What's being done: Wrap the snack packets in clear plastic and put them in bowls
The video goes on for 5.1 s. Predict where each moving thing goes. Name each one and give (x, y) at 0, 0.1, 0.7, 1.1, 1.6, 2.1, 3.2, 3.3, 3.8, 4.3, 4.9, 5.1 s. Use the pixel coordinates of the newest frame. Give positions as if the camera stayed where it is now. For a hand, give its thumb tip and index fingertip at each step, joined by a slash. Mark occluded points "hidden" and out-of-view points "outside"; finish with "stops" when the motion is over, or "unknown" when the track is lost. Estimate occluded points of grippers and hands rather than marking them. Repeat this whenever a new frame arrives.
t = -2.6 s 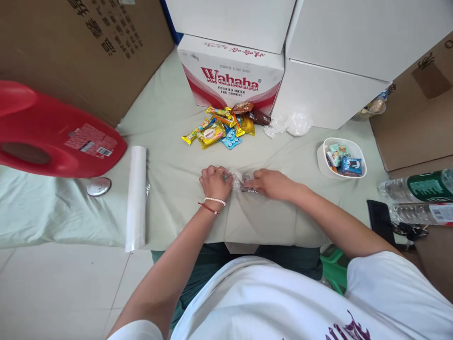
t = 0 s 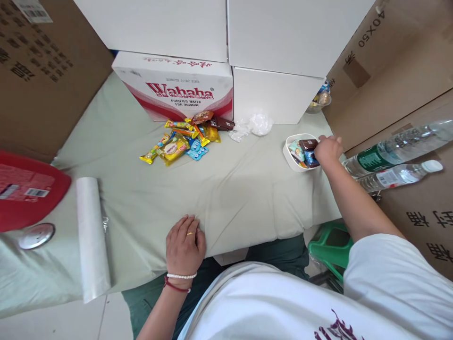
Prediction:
clear plastic wrap sheet: (240, 130) (240, 130) (240, 134) (252, 164) (243, 211) (244, 210) (222, 216) (228, 216) (237, 202) (236, 204) (238, 213) (239, 214)
left hand: (199, 230)/(202, 219) (199, 230)/(202, 220) (198, 231)/(201, 222) (199, 225)/(200, 220) (243, 230)/(243, 223) (238, 221)/(235, 221) (199, 224)/(201, 224) (199, 221)/(200, 221) (230, 221)/(226, 223) (227, 218)/(227, 221) (212, 213)/(211, 217) (229, 202)/(228, 209)

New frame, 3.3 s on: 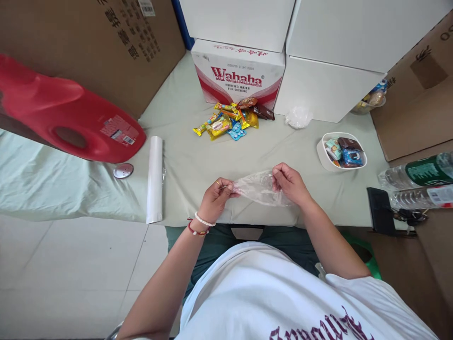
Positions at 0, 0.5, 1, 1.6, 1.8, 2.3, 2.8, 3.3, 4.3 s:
clear plastic wrap sheet: (258, 188) (267, 179) (264, 181) (266, 189) (266, 190) (271, 191) (267, 194) (259, 193) (270, 192)
left hand: (235, 184)/(233, 187) (260, 191)/(254, 195) (257, 189)/(254, 194) (243, 184)/(240, 188) (259, 178)/(256, 185) (243, 172)/(248, 180) (247, 183)/(244, 185) (234, 186)/(236, 182) (248, 193)/(247, 177)
right hand: (272, 170)/(273, 178) (281, 171)/(282, 175) (297, 169)/(292, 173) (272, 180)/(271, 183) (269, 186)/(266, 187) (287, 182)/(285, 184) (291, 176)/(288, 178) (278, 175)/(278, 182) (319, 209)/(319, 212)

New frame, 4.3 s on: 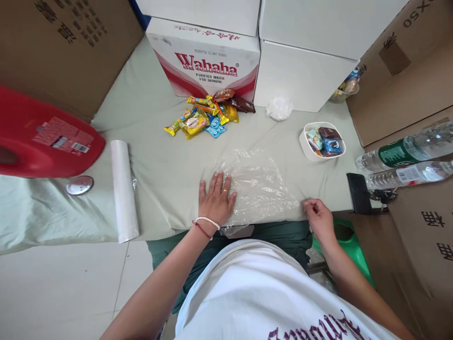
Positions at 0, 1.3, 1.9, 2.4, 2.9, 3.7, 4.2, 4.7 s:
clear plastic wrap sheet: (258, 189) (248, 190) (248, 190) (248, 190) (248, 190) (241, 178) (241, 171) (239, 172)
dark brown snack packet: (243, 105) (241, 104) (244, 133) (247, 166) (234, 180) (245, 179) stops
left hand: (234, 193)/(231, 176) (226, 190)/(226, 168) (226, 189)/(226, 169) (228, 190)/(225, 170) (228, 189)/(222, 169) (203, 192)/(208, 178) (206, 186)/(208, 183) (219, 201)/(228, 191)
right hand: (306, 200)/(306, 203) (247, 113)/(244, 105) unknown

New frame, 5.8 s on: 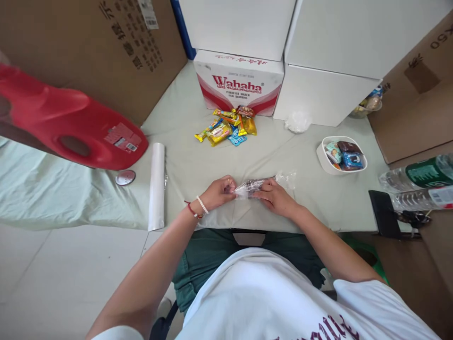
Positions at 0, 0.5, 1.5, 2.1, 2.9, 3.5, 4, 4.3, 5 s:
clear plastic wrap sheet: (258, 188) (253, 190) (255, 189) (256, 190) (266, 185) (271, 185) (266, 184) (257, 182) (268, 192)
dark brown snack packet: (260, 187) (257, 188) (257, 187) (258, 189) (265, 185) (269, 185) (264, 185) (258, 182) (269, 192)
left hand: (239, 196)/(232, 193) (227, 204)/(216, 204) unknown
right hand: (259, 197)/(251, 197) (259, 201)/(249, 191) (262, 203)/(249, 200) (262, 203)/(250, 203) (276, 173)/(276, 173) (276, 175)/(280, 179) (270, 177)/(268, 180) (259, 193)/(252, 183) (280, 191)/(269, 195)

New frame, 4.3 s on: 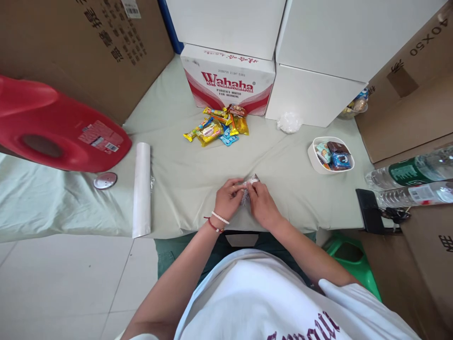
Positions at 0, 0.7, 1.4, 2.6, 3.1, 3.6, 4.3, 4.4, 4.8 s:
clear plastic wrap sheet: (249, 184) (260, 194) (327, 152) (327, 156) stops
dark brown snack packet: (250, 184) (260, 194) (327, 152) (327, 156) stops
clear plastic wrap sheet: (289, 122) (289, 122) (289, 122) (285, 123) (255, 192) (257, 196) (255, 203) (256, 203) (250, 183)
left hand: (241, 190)/(247, 187) (267, 214)/(276, 207) (216, 202)/(210, 196) (219, 205)/(220, 203) (249, 195)/(241, 193) (250, 206)/(246, 201) (229, 203)/(226, 196) (242, 203)/(237, 202) (241, 193)/(242, 203)
right hand: (251, 195)/(244, 185) (271, 193)/(261, 197) (330, 153)/(332, 145) (289, 122)/(293, 131) (271, 194)/(270, 195) (272, 190)/(269, 192) (281, 186)/(275, 187) (280, 184)/(274, 184) (250, 199)/(254, 185)

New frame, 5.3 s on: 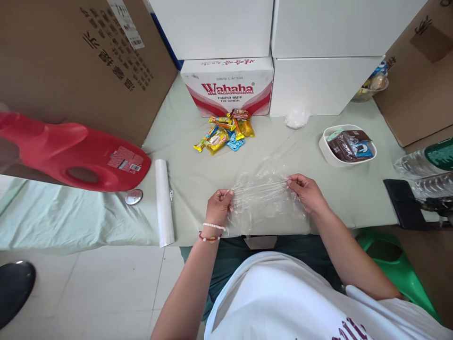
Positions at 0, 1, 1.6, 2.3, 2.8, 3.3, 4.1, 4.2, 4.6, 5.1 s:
clear plastic wrap sheet: (265, 198) (260, 188) (260, 188) (260, 188) (260, 188) (269, 195) (266, 180) (264, 180) (252, 183) (255, 185)
yellow snack packet: (217, 140) (217, 140) (248, 137) (260, 180) (257, 178) (268, 186) (268, 186) (268, 186) (260, 182) (260, 182)
left hand: (234, 189)/(229, 194) (232, 180)/(237, 179) (244, 189)/(238, 170) (238, 190)/(234, 176) (235, 194)/(233, 179) (242, 226)/(243, 212) (241, 203)/(248, 194) (253, 201)/(261, 188) (251, 201)/(260, 195) (241, 185)/(250, 175)
right hand: (285, 180)/(286, 181) (250, 139)/(247, 137) (246, 133)/(239, 133) (265, 184)/(256, 175) (268, 190)/(261, 173) (298, 207)/(290, 207) (267, 163)/(268, 152) (261, 167)/(263, 160) (263, 193)/(251, 194) (268, 195)/(255, 192)

